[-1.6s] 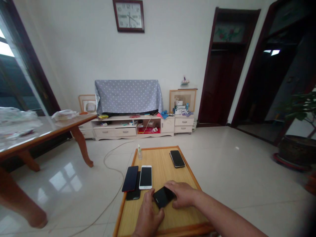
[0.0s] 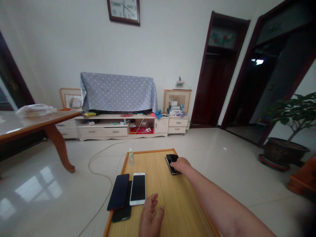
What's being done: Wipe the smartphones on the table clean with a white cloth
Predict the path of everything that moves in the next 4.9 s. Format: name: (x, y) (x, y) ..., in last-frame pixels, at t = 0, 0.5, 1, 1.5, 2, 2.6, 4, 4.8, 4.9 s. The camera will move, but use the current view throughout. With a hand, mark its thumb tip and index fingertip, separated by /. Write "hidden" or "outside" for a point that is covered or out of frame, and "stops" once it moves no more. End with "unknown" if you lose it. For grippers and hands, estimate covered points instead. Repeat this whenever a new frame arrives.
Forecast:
white smartphone: (138, 188) (138, 188) (138, 188) (138, 188) (138, 188) (140, 189) (155, 199) (178, 209) (177, 212)
small white cloth: hidden hidden hidden hidden (157, 212) (150, 211) outside (193, 222) (194, 222)
left hand: (161, 207)/(156, 196) (160, 208)/(156, 197) (160, 208)/(157, 197) (160, 208)/(157, 198) (139, 208)/(136, 196) (137, 205)/(131, 196) (154, 210)/(158, 212) (176, 234)/(178, 216) (174, 236)/(171, 212)
right hand: (172, 164)/(176, 164) (168, 164)/(174, 162) (168, 165)/(174, 163) (174, 159)/(176, 161) (152, 197)/(152, 200) (146, 198)/(147, 200) (168, 217)/(166, 223) (183, 197)/(186, 204) (184, 201)/(186, 205)

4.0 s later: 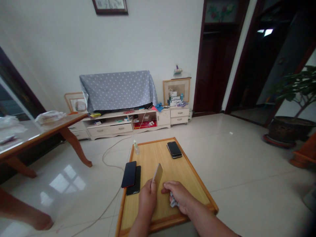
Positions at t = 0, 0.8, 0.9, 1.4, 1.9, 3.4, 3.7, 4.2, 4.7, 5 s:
white smartphone: (157, 176) (175, 181) (174, 183) (169, 188) (172, 190) (176, 195) (176, 195) (176, 195) (172, 194) (170, 193)
small white cloth: (173, 200) (186, 188) (187, 188) (185, 193) (191, 196) (169, 201) (169, 198) (170, 193) (176, 183) (172, 186)
left hand: (154, 182)/(158, 184) (171, 196)/(174, 185) (171, 198)/(168, 182) (168, 203)/(157, 185) (168, 204)/(158, 185) unknown
right hand: (165, 185)/(165, 190) (178, 172)/(180, 177) (179, 175)/(181, 177) (178, 181)/(180, 184) (183, 180)/(186, 182) (172, 195)/(173, 198) unknown

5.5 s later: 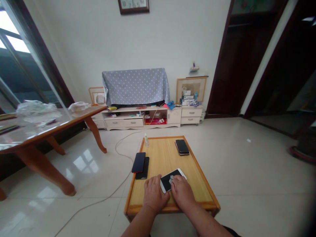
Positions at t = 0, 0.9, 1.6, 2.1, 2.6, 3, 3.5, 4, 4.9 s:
white smartphone: (172, 180) (166, 184) stops
small white cloth: (172, 180) (169, 188) (172, 184) (170, 184) (158, 191) (157, 186) (158, 185) (161, 180) (171, 177)
left hand: (166, 193)/(161, 177) (163, 196)/(158, 181) (162, 196)/(158, 182) (162, 196)/(158, 182) (159, 195)/(158, 183) (158, 193)/(158, 184) (158, 191)/(158, 183) (161, 193)/(158, 183) (162, 196)/(159, 183)
right hand: (174, 182)/(172, 186) (173, 195)/(170, 184) (175, 187)/(171, 185) (172, 189)/(166, 186) (160, 199)/(158, 190) (157, 195)/(156, 185) (158, 191)/(154, 184) (164, 184)/(162, 179) (171, 186)/(170, 177)

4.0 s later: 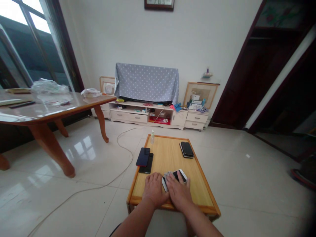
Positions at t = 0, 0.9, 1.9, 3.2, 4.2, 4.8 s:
small white cloth: (167, 176) (177, 175) (186, 180) (173, 185) (166, 179) (176, 171)
right hand: (171, 181)/(168, 175) (178, 183)/(176, 175) (183, 189)/(183, 180) (175, 193)/(169, 188) (167, 183)/(163, 178) (175, 177)/(173, 170)

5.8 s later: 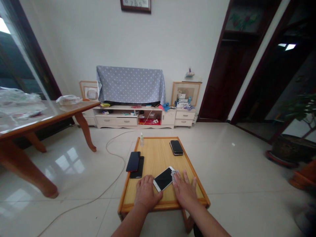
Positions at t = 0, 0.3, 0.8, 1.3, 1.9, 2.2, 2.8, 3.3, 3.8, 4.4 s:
small white cloth: (174, 174) (173, 177) (169, 170) (174, 176) (169, 177) (170, 178) (173, 172) (168, 176) (159, 177) (171, 168)
left hand: (160, 192)/(156, 180) (160, 192)/(156, 181) (160, 192)/(156, 181) (160, 192)/(155, 180) (161, 192)/(156, 180) (161, 192)/(156, 179) (160, 192)/(156, 178) (159, 191)/(154, 171) stops
right hand: (173, 184)/(173, 176) (173, 186)/(171, 178) (170, 174)/(168, 169) (175, 184)/(174, 176) (173, 178)/(169, 179) (175, 176)/(173, 176) (173, 180)/(169, 175) (167, 184)/(163, 178) (160, 180)/(157, 178) (169, 173)/(167, 169)

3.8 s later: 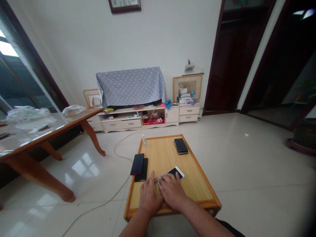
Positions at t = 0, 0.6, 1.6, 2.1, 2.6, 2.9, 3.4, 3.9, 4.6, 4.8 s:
small white cloth: (160, 180) (174, 169) (161, 185) (164, 188) (170, 184) (171, 180) (169, 177) (164, 181) (171, 171) (160, 181)
left hand: (160, 190)/(153, 172) (161, 194)/(153, 172) (163, 193)/(157, 176) (163, 194)/(159, 178) (162, 195)/(158, 178) (161, 195)/(158, 178) (161, 195)/(158, 178) (162, 194)/(158, 178) (161, 194)/(156, 175) (161, 193)/(155, 174)
right hand: (162, 184)/(160, 181) (172, 175)/(170, 170) (167, 192)/(164, 192) (171, 195)/(166, 194) (175, 191)/(170, 187) (174, 187)/(172, 185) (172, 185)/(169, 182) (169, 186)/(166, 183) (171, 180)/(167, 176) (164, 183)/(161, 181)

